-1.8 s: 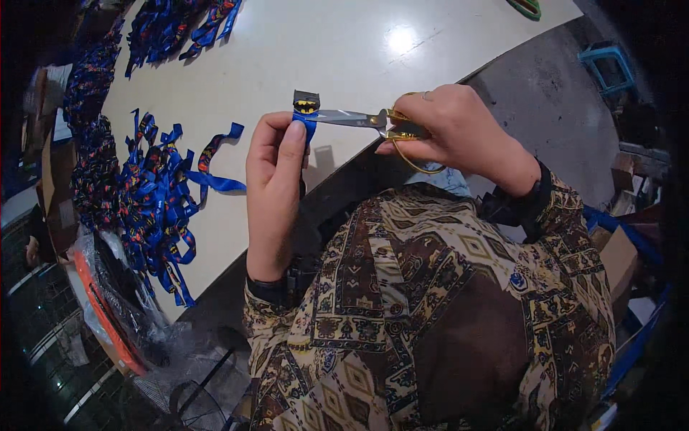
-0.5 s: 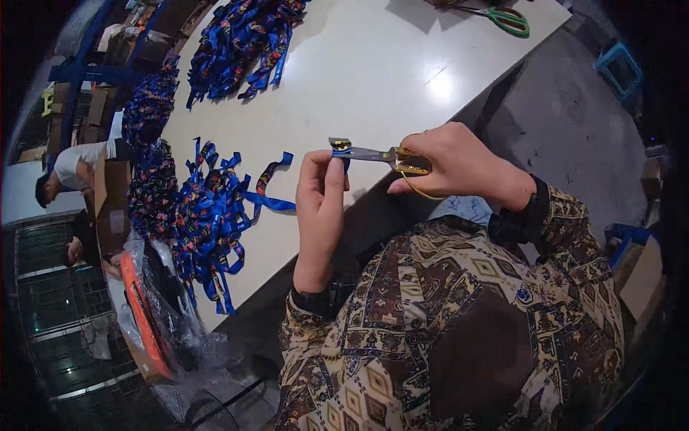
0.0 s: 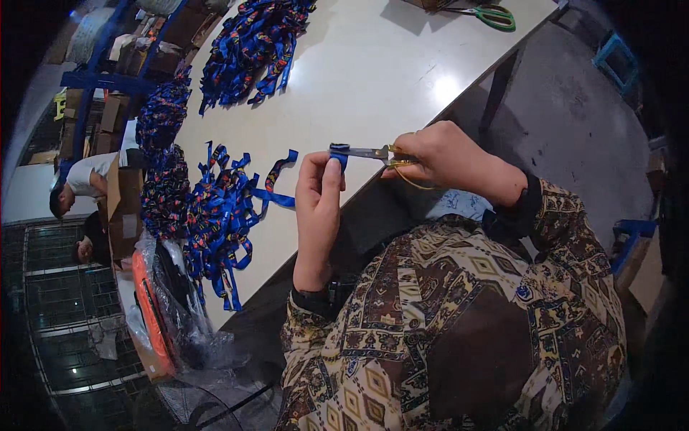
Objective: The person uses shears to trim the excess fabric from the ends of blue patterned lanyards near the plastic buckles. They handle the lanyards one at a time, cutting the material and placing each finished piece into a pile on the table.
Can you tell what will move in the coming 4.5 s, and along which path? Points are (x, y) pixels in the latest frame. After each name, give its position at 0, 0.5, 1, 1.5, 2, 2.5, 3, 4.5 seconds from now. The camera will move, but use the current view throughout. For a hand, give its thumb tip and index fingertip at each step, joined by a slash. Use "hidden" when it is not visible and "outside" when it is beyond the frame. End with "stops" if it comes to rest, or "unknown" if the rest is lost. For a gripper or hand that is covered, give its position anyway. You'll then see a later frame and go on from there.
gold-handled shears: (385, 155) (349, 112) outside (344, 135) (347, 135) (348, 131) (367, 130) (355, 115)
blue patterned lanyard: (338, 163) (337, 152) (306, 182) (327, 175) (330, 170) (331, 173) (333, 175) (323, 173)
left hand: (335, 162)/(340, 161) (332, 149)/(338, 146) (328, 155)/(333, 157) (341, 157)/(340, 163) (343, 151)/(345, 156) (344, 159)/(346, 162) (351, 167)/(351, 169) (335, 161)/(334, 158)
right hand: (394, 175)/(410, 155) (340, 133)/(350, 147) outside (348, 147)/(350, 146) (350, 151)/(360, 149) (351, 153)/(359, 151) (363, 154)/(372, 152) (357, 143)/(374, 138)

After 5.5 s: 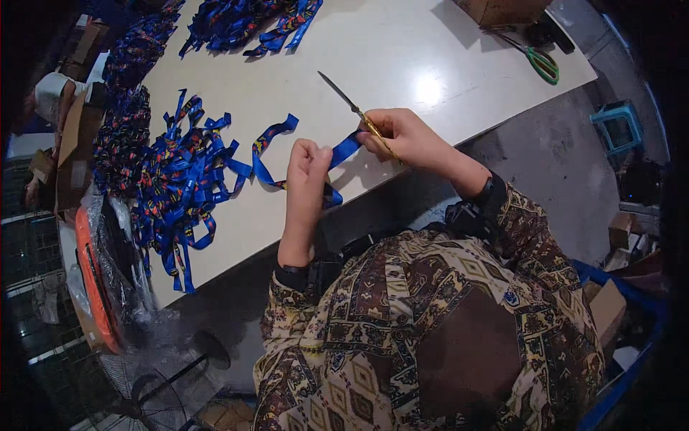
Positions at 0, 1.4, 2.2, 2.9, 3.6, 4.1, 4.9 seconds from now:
gold-handled shears: (363, 117) (397, 97) (432, 91) (436, 86) (423, 72) (472, 51) (436, 69)
blue patterned lanyard: hidden hidden hidden hidden (393, 55) (336, 119) (399, 135)
left hand: (327, 150)/(322, 160) (334, 157)/(333, 174) (116, 147)/(120, 159) (279, 29)/(270, 26) (417, 165)/(410, 159) (215, 208)/(217, 212) (390, 146)/(393, 133)
right hand: (358, 142)/(367, 144) (379, 108)/(392, 117) (419, 95)/(425, 105) (424, 93)/(432, 103) (413, 88)/(408, 102) (459, 51)/(458, 60) (414, 88)/(408, 109)

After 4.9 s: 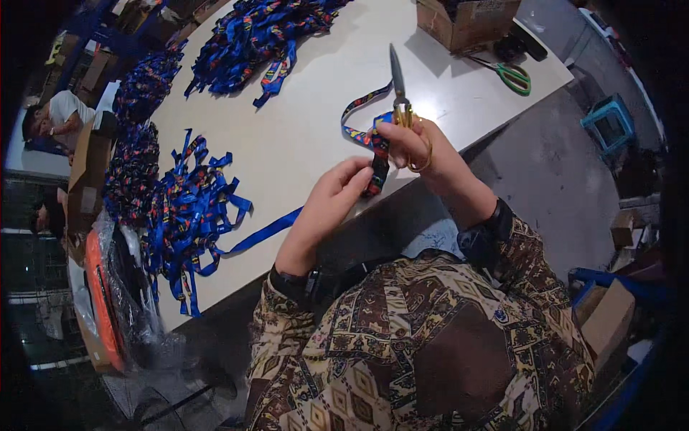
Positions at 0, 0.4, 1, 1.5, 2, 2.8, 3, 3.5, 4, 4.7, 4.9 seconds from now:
gold-handled shears: (402, 106) (387, 106) (448, 93) (506, 118) (428, 127) (407, 138) (468, 104) (404, 191) (391, 192) stops
blue patterned lanyard: (377, 167) (365, 158) (232, 144) (292, 133) (254, 198) (330, 171) (338, 164) (351, 159) stops
left hand: (370, 177)/(374, 166) (361, 165)/(368, 160) (198, 161)/(202, 158) (264, 138)/(274, 123) (239, 136)/(238, 120) (307, 170)/(319, 187) (308, 170)/(319, 185) (325, 164)/(338, 170) (329, 164)/(341, 159) stops
right hand: (383, 125)/(381, 144) (370, 128)/(361, 144) (451, 97)/(438, 99) (513, 126)/(497, 133) (413, 144)/(407, 155) (395, 160)/(412, 168) (455, 116)/(457, 125) (411, 203)/(410, 217) (413, 190)/(407, 235) (409, 190)/(410, 239) (408, 188)/(410, 238)

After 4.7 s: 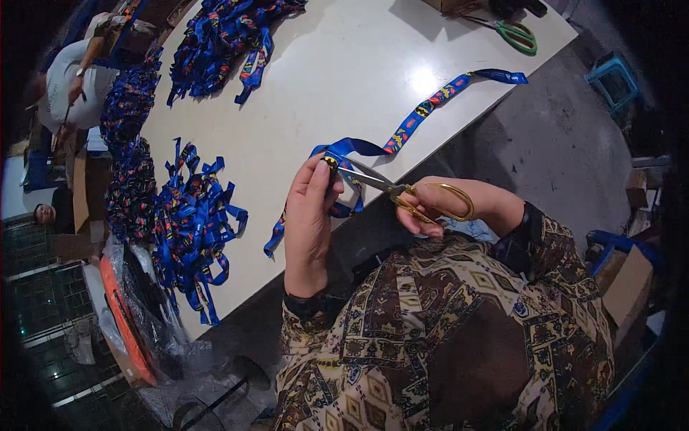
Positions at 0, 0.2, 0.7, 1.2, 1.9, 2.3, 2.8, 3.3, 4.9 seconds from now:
gold-handled shears: (394, 191) (397, 186) (397, 191) (393, 187) (396, 167) (404, 169) (375, 123) (368, 68) (350, 94)
blue patterned lanyard: (344, 147) (344, 146) (342, 145) (341, 142) (343, 128) (345, 131) (359, 144) (360, 87) (331, 130)
left hand: (322, 165)/(334, 155) (322, 167)/(336, 155) (323, 168)/(333, 154) (323, 163)/(333, 153) (328, 140)/(339, 138) (328, 142)/(339, 141) (338, 150)/(354, 154) (349, 102)/(339, 92) (328, 137)/(337, 147)
right hand: (412, 184)/(420, 234) (411, 181)/(420, 233) (413, 171)/(430, 229) (400, 192)/(426, 226) (391, 180)/(417, 204) (403, 192)/(429, 209) (367, 153)/(389, 167) (349, 89)/(361, 110) (345, 115)/(358, 140)

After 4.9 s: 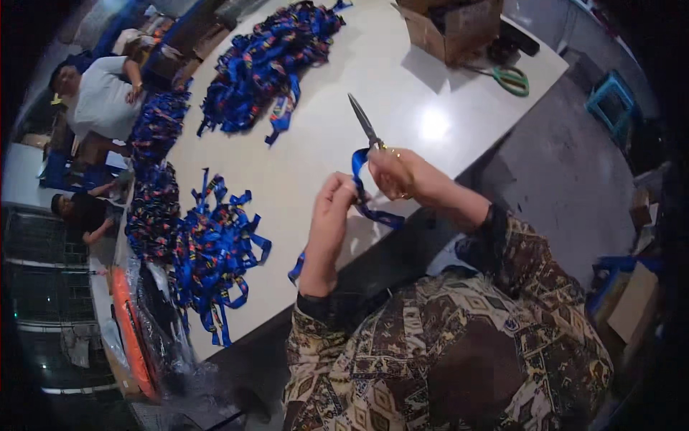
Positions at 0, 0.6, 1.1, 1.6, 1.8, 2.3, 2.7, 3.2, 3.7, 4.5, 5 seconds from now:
gold-handled shears: (376, 143) (414, 209) (414, 207) (412, 209) (412, 209) (413, 205) (418, 184) (370, 159) (388, 148) (410, 207) (409, 209)
blue patterned lanyard: (358, 172) (370, 169) (374, 169) (371, 171) (369, 172) (373, 169) (361, 167) (369, 172) stops
left hand: (355, 179)/(362, 188) (359, 189)/(357, 192) (363, 189)/(359, 190) (360, 190)/(357, 193) (360, 190)/(356, 192) (362, 186)/(359, 189) (355, 185)/(355, 187) (370, 190)/(367, 190) (362, 180)/(369, 186) (351, 182)/(359, 187) (353, 187)/(358, 189)
right hand: (372, 160)/(381, 182) (415, 222)/(439, 244) (416, 221)/(439, 239) (412, 223)/(437, 240) (413, 222)/(437, 240) (409, 219)/(438, 239) (408, 203)/(429, 219) (374, 187)/(381, 181) (378, 164)/(380, 180) (413, 221)/(430, 245) (412, 221)/(430, 246)

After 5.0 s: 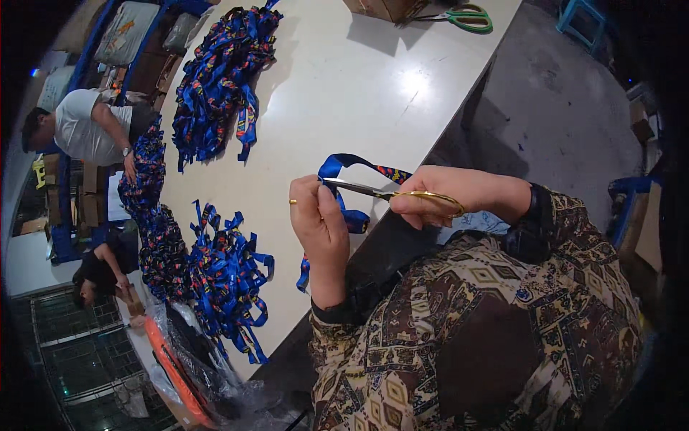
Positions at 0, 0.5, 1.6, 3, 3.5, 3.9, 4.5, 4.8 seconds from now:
gold-handled shears: (385, 195) (355, 146) (382, 184) (358, 141) (354, 158) (345, 128) (341, 164) (365, 133)
blue patterned lanyard: (334, 164) (355, 178) (325, 177) (347, 173) (310, 175) (347, 164) (313, 196) (336, 171)
left hand: (320, 189)/(328, 188) (342, 191)/(351, 193) (313, 193)/(328, 200) (334, 184)/(345, 190) (298, 180)/(311, 189) (338, 176)/(338, 185) (348, 191)/(351, 189) (317, 185)/(330, 187)
right hand: (391, 209)/(421, 228) (355, 177)/(373, 183) (382, 187)/(408, 211) (354, 160)/(378, 174) (353, 182)/(371, 178) (345, 138)/(353, 142) (342, 189)/(366, 186) (354, 154)/(367, 167)

